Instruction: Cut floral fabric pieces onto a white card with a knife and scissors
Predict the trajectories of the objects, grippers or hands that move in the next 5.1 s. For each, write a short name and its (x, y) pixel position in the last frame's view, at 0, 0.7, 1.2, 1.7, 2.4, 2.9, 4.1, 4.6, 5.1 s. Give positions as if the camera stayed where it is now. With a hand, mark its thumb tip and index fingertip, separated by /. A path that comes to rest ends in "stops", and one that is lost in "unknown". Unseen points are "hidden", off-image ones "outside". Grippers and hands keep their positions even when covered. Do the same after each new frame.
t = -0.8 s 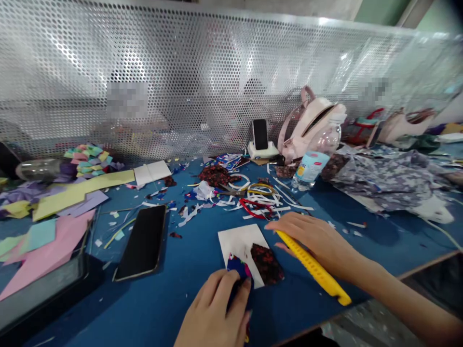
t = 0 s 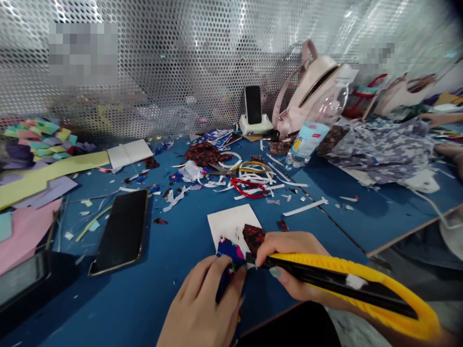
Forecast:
yellow utility knife: (340, 283) (329, 275) (341, 269) (343, 274) (334, 271) (329, 277) (342, 278) (349, 249) (324, 275)
white card with dark floral patch: (234, 231) (234, 231) (234, 231) (234, 231) (234, 231) (234, 231) (240, 238) (246, 254) (247, 251)
blue patterned fabric piece: (231, 258) (229, 272) (235, 259) (235, 258) (234, 257) (233, 256) (246, 296) (272, 275) (272, 275)
left hand: (230, 294)/(243, 270) (225, 315)/(241, 293) (238, 305)/(249, 275) (237, 307)/(249, 277) (239, 304)/(251, 274) (239, 302)/(250, 272) (229, 308)/(235, 282) (271, 336)/(279, 319) (234, 308)/(250, 290)
right hand: (270, 268)/(259, 269) (254, 255)/(252, 267) (272, 262)/(263, 271) (276, 256)/(263, 265) (270, 249)/(259, 258) (261, 254)/(253, 258) (289, 249)/(274, 234) (280, 250)/(267, 249) (292, 278)/(277, 280)

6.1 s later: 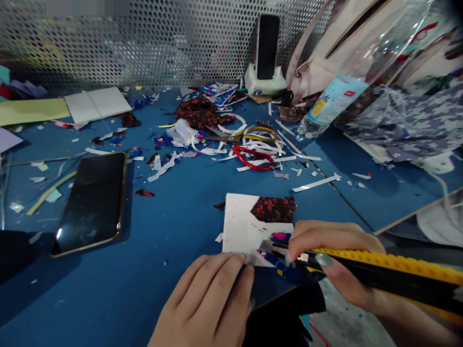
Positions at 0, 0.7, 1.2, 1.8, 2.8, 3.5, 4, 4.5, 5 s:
yellow utility knife: (373, 274) (397, 285) (398, 314) (399, 297) (395, 313) (408, 297) (350, 304) (353, 269) (358, 221)
white card with dark floral patch: (251, 229) (253, 230) (252, 231) (252, 231) (253, 231) (255, 230) (263, 239) (282, 253) (246, 197)
blue patterned fabric piece: (289, 265) (289, 265) (289, 265) (289, 265) (289, 265) (297, 259) (283, 269) (285, 251) (287, 225)
left hand: (237, 292)/(255, 271) (235, 294)/(254, 274) (237, 299)/(254, 276) (236, 299)/(253, 275) (234, 297)/(255, 274) (235, 296)/(255, 273) (232, 289)/(246, 275) (239, 319)/(261, 281) (238, 228)/(238, 224)
right hand: (316, 264)/(290, 267) (302, 259)/(290, 273) (301, 274)/(291, 286) (302, 265)/(288, 275) (311, 284)/(296, 289) (327, 269)/(326, 257) (326, 285)/(344, 312) unknown

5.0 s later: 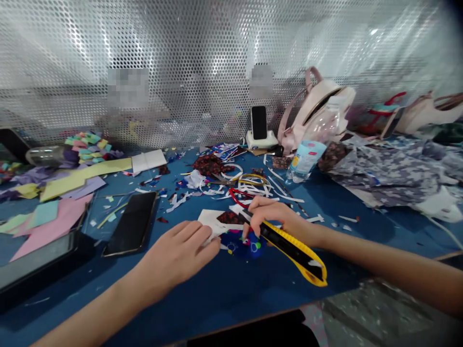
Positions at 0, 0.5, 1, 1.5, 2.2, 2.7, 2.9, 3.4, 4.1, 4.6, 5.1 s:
yellow utility knife: (288, 247) (276, 242) (279, 229) (279, 230) (267, 259) (262, 246) (264, 246) (267, 223) (272, 239) (274, 238) (268, 240)
blue patterned fabric piece: (243, 246) (237, 237) (239, 233) (241, 233) (232, 241) (228, 234) stops
right hand: (255, 241)/(258, 238) (247, 230)/(247, 225) (247, 228)/(249, 218) (245, 229)/(250, 220) (244, 267)/(248, 248) (233, 230)/(243, 227) (234, 230)/(244, 225) (239, 229)/(236, 232) (237, 243)/(238, 249) (241, 246)/(244, 252) (242, 246)/(243, 251)

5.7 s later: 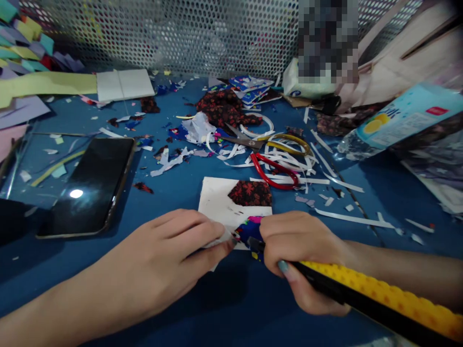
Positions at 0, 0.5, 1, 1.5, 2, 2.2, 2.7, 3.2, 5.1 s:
yellow utility knife: (369, 302) (340, 296) (346, 275) (309, 268) (363, 284) (369, 280) (306, 256) (291, 250) (269, 247)
left hand: (218, 255)/(225, 252) (213, 253)/(230, 253) (195, 254)/(234, 255) (203, 250)/(232, 248) (196, 254)/(237, 255) (196, 252)/(237, 255) (219, 240)/(230, 242) (196, 251)/(235, 253) (197, 250)/(237, 252)
right hand: (281, 271)/(290, 282) (278, 279)/(286, 285) (283, 276)/(293, 284) (260, 273)/(279, 277) (268, 267)/(284, 279) (272, 267)/(292, 278) (299, 274)/(284, 272) (264, 198)/(246, 197) unknown

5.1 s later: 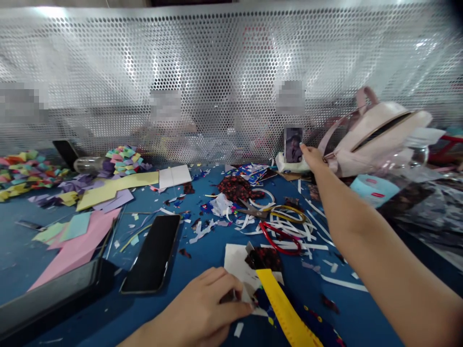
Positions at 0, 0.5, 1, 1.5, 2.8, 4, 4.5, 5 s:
yellow utility knife: (282, 307) (282, 307) (290, 327) (293, 328) (275, 306) stops
left hand: (229, 308)/(258, 312) (230, 314)/(260, 318) (229, 312)/(257, 315) (227, 307)/(260, 316) (221, 300)/(253, 307) stops

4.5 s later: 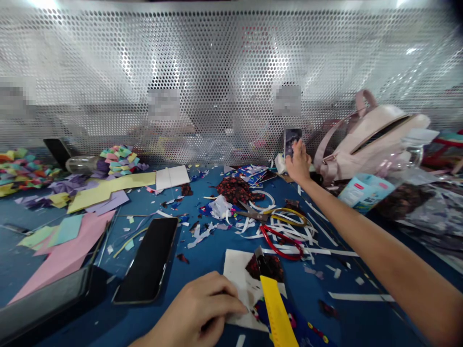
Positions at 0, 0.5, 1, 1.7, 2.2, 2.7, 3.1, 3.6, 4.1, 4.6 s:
right hand: (287, 158)/(299, 140) (290, 154)/(295, 147) (289, 156)/(296, 149) (291, 161)/(297, 152) (285, 169)/(290, 164) (285, 165)/(291, 158) (283, 164)/(289, 152) (286, 168)/(294, 150) (285, 169)/(291, 151) (283, 169)/(288, 151)

